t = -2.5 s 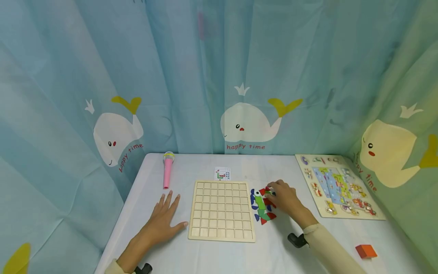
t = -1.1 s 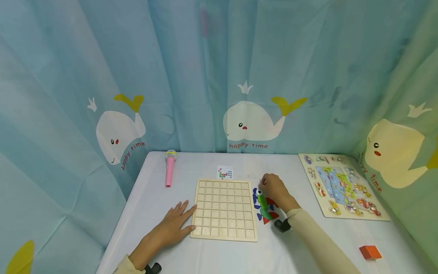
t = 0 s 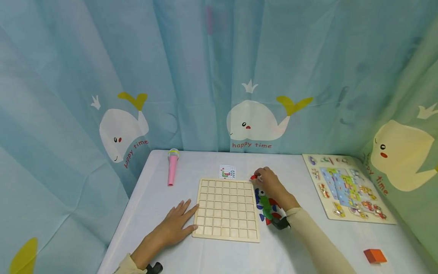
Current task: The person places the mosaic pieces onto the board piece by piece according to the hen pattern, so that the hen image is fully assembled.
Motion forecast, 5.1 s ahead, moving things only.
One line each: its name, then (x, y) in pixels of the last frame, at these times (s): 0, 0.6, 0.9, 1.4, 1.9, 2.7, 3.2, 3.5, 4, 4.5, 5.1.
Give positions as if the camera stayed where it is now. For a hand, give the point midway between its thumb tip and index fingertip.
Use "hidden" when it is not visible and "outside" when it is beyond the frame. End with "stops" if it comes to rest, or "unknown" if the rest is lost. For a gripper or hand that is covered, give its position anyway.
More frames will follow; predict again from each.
red quarter-circle mosaic piece: (254, 177) (215, 187) (212, 190) stops
right hand: (262, 179) (224, 188) (221, 191) (219, 191) (220, 192) (247, 187) (279, 188) (279, 190) (284, 188) (278, 186) (276, 186)

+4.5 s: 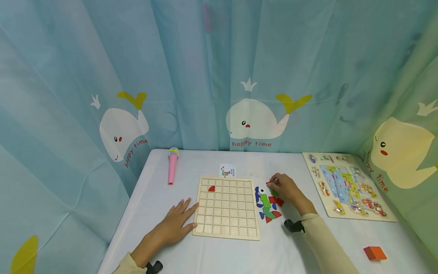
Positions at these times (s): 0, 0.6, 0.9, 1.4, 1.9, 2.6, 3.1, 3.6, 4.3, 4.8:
red triangle mosaic piece: (269, 183) (267, 183) (261, 181) (226, 186) (205, 195) stops
right hand: (278, 184) (276, 185) (269, 183) (234, 188) (212, 196) (211, 196) (214, 195) (248, 185) (272, 187) (271, 184)

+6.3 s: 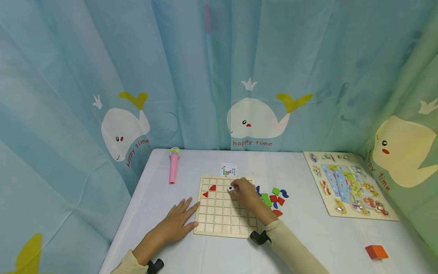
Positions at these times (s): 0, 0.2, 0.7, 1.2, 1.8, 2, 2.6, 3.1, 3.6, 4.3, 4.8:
white eye mosaic piece: (231, 188) (220, 192) (212, 194) stops
green square mosaic piece: (265, 197) (265, 197) (265, 197) (265, 197) (265, 197) (265, 197) (265, 194) (265, 191) (264, 184) (262, 182) (248, 183)
right hand: (240, 189) (229, 193) (221, 196) (219, 195) (220, 197) (223, 195) (270, 194) (273, 192) (273, 184) (272, 183) (258, 182)

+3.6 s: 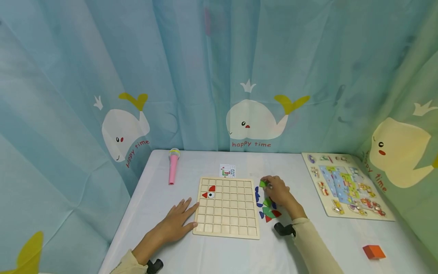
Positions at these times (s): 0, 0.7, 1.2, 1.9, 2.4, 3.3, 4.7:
green square mosaic piece: (263, 184) (261, 183) (247, 183) (213, 200) (210, 202) stops
green square mosaic piece: (274, 191) (274, 191) (274, 191) (274, 191) (274, 191) (274, 191) (266, 185)
right hand: (272, 184) (271, 183) (257, 183) (222, 201) (218, 205) (237, 197) (274, 186)

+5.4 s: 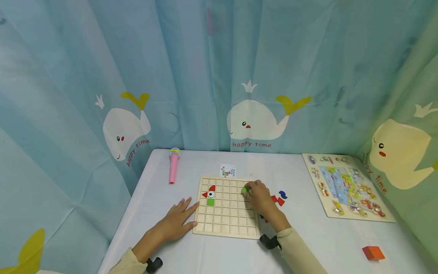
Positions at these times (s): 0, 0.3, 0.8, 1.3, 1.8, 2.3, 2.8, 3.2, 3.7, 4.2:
green square mosaic piece: (244, 191) (223, 202) (211, 209) stops
green quarter-circle mosaic piece: (270, 214) (270, 214) (270, 214) (270, 214) (270, 214) (271, 216) (272, 217) (271, 216) (270, 214) (251, 211)
right hand: (254, 191) (231, 203) (218, 211) (217, 212) (225, 209) (271, 213) (281, 221) (280, 220) (278, 219) (260, 213)

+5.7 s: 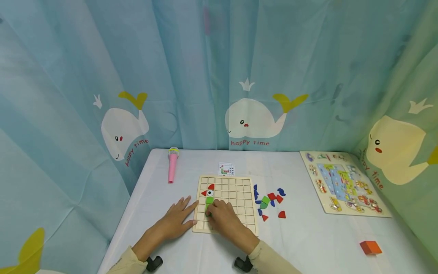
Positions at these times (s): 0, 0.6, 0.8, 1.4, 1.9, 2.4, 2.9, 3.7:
red square mosaic piece: (279, 199) (279, 199) (279, 199) (280, 198) (280, 199) (277, 195) (234, 199) (218, 206)
right hand: (216, 218) (228, 210) (249, 202) (287, 199) (287, 202) (283, 196) (241, 201) (224, 210)

